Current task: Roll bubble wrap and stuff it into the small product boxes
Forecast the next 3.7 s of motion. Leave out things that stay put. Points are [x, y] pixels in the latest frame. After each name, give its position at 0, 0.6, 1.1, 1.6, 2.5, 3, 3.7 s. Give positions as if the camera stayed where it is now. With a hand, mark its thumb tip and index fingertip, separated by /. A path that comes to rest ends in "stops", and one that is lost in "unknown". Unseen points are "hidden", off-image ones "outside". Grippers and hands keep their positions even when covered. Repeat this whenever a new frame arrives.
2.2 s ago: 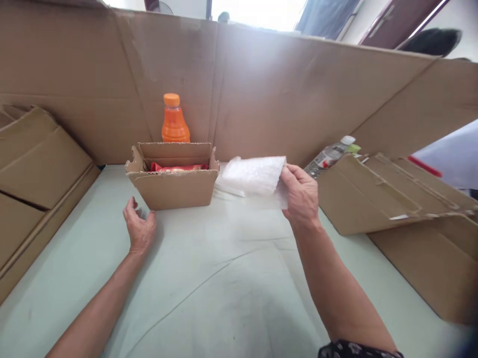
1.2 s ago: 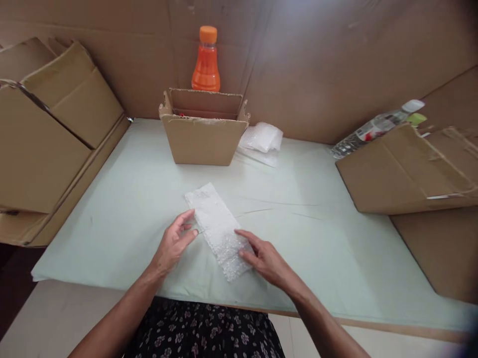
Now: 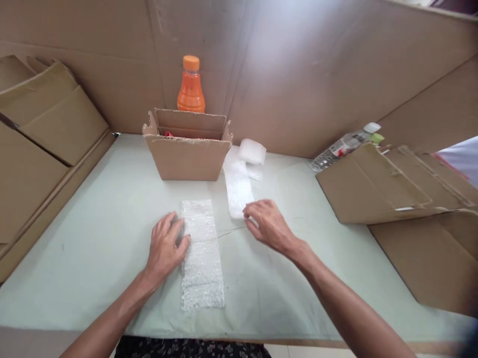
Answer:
bubble wrap strip: [201, 255] [191, 243] [236, 244] [236, 239] [233, 219] [237, 226] [233, 228]
bubble wrap strip: [238, 189] [235, 217] [235, 217] [237, 217] [233, 212] [239, 221] [234, 226]
left hand: [186, 234]/[186, 221] [175, 237]/[167, 232] [223, 213]/[224, 210] [225, 216]/[226, 198] [222, 237]/[227, 215] [220, 243]/[224, 225] [221, 235]/[221, 219]
right hand: [250, 217]/[246, 218] [228, 275]/[226, 244] [250, 280]/[259, 252] [250, 283]/[243, 274] [245, 246]/[236, 243] [243, 263]/[237, 252] [240, 252]/[235, 241]

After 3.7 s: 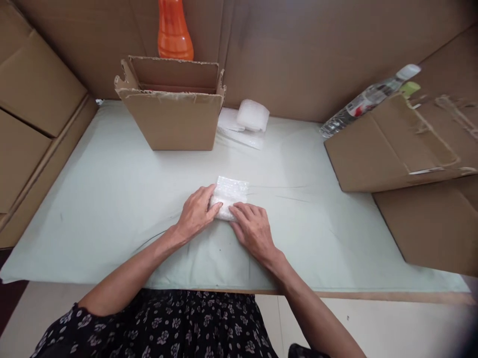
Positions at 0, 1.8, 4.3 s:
small cardboard box with red snack packs: [176, 106] [167, 187] outside
bubble wrap strip: [229, 198] [275, 151] hidden
bubble wrap strip: [229, 196] [272, 147] hidden
left hand: [215, 205]/[216, 189] [108, 215]/[123, 211] [253, 230]/[254, 224]
right hand: [234, 220]/[230, 210] [258, 165]/[265, 149] [437, 291]/outside

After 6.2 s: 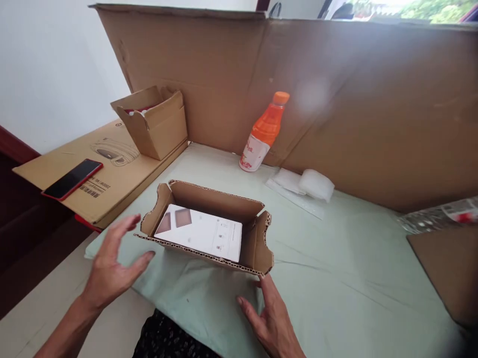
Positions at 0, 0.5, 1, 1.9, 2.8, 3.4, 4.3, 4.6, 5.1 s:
small cardboard box with white carton: [205, 231] [238, 186] [239, 162] [246, 161] stops
curled bubble wrap strip: [317, 185] [317, 185] [320, 186] [245, 266] [217, 282] [227, 290] [227, 238] stops
bubble wrap strip: hidden hidden hidden [256, 258] [233, 218] stops
left hand: [149, 245]/[137, 213] [211, 198]/[206, 189] [217, 182]/[212, 173] [241, 258]/[234, 234] [208, 270]/[211, 266] [206, 273]/[215, 250] [208, 241]/[214, 231] [208, 238]/[212, 230] [208, 238]/[212, 227]
right hand: [246, 292]/[251, 261] [257, 223]/[258, 211] [299, 200]/[300, 187] [262, 228]/[262, 235] [245, 246]/[237, 237] [250, 268]/[244, 280] [240, 239]/[237, 234] [240, 239]/[238, 238] [249, 212]/[246, 208]

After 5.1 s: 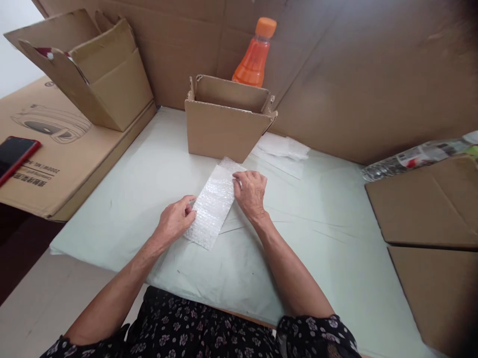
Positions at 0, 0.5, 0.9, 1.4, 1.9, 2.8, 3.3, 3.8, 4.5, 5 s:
small cardboard box with white carton: [226, 121] [226, 121] [226, 121] [226, 121] [226, 121] [226, 121] [226, 121] [225, 166] [232, 180] [229, 178]
curled bubble wrap strip: [211, 208] [216, 210] [222, 197] [218, 199] [216, 199] [214, 236] [258, 222] [340, 177] [281, 182] [272, 182]
bubble wrap strip: [220, 187] [222, 192] [225, 189] [219, 195] [217, 197] [214, 236] [258, 222] [340, 177] [281, 182] [272, 182]
left hand: [193, 212]/[196, 201] [195, 223]/[198, 209] [207, 195]/[200, 187] [201, 232]/[217, 212] [208, 219]/[213, 201] [210, 233]/[195, 209] [218, 142]/[226, 107] [211, 180]/[221, 182] [208, 195]/[215, 206] [210, 192]/[216, 202]
right hand: [233, 180]/[229, 177] [226, 233]/[210, 225] [230, 230]/[223, 221] [225, 222]/[217, 226] [224, 223]/[214, 215] [220, 245]/[217, 226] [261, 223]/[253, 219] [347, 195]/[340, 183] [272, 177]/[292, 178] [276, 174]/[270, 180]

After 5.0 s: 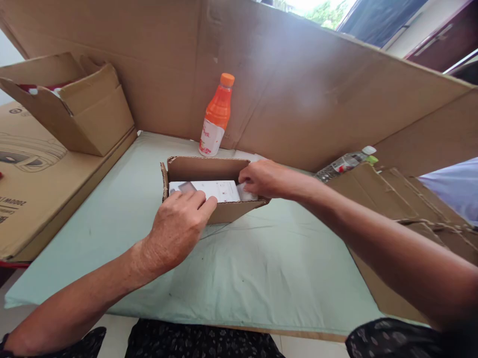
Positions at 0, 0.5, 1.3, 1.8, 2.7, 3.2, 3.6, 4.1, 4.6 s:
small cardboard box with white carton: [213, 192] [212, 194] [312, 235] [352, 204] [350, 196] stops
small cardboard box with white and blue snack bags: [76, 107] [76, 107] [76, 107] [76, 107] [76, 107] [88, 107] [122, 140] [166, 207] [201, 162]
curled bubble wrap strip: [247, 192] [244, 190] [349, 259] [367, 220] hidden hidden hidden hidden hidden
bubble wrap strip: [247, 192] [244, 190] [349, 259] [367, 220] hidden hidden hidden hidden hidden
left hand: [198, 205]/[204, 213] [165, 225]/[152, 196] [270, 215]/[270, 204] [321, 212]/[319, 193] [268, 294]/[276, 285] [92, 93]/[64, 60] [97, 148]/[102, 123] [131, 245]/[106, 221] [187, 183]/[175, 171]
right hand: [250, 185]/[246, 190] [270, 209]/[267, 200] [316, 276]/[327, 255] [328, 229]/[362, 229] [320, 235]/[317, 233] unknown

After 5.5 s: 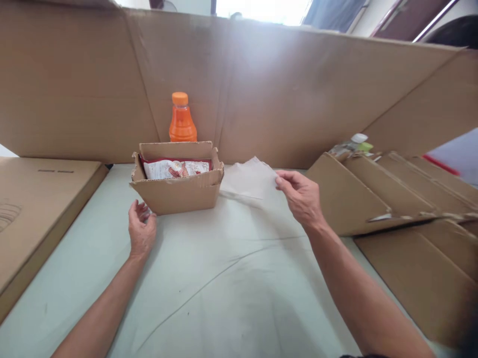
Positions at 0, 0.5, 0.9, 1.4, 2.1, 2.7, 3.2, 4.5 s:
small cardboard box with white and blue snack bags: [178, 180] [178, 180] [178, 180] [178, 180] [177, 172] [173, 172] stops
wide bubble wrap sheet: [250, 181] [235, 306] [208, 315] [210, 282] [211, 286] [208, 283] [202, 276] [199, 278]
left hand: [155, 212]/[138, 199] [203, 302]/[204, 256] [206, 318]/[202, 302] [161, 283]/[154, 266] [158, 196]/[149, 186] [166, 308]/[168, 284] outside/[188, 315] [162, 285]/[153, 257]
right hand: [277, 177]/[273, 177] [293, 272]/[283, 263] [214, 336]/[209, 292] [244, 271]/[243, 256] [205, 199]/[206, 184] [236, 245]/[233, 236] [245, 311]/[232, 307] [228, 265]/[227, 245]

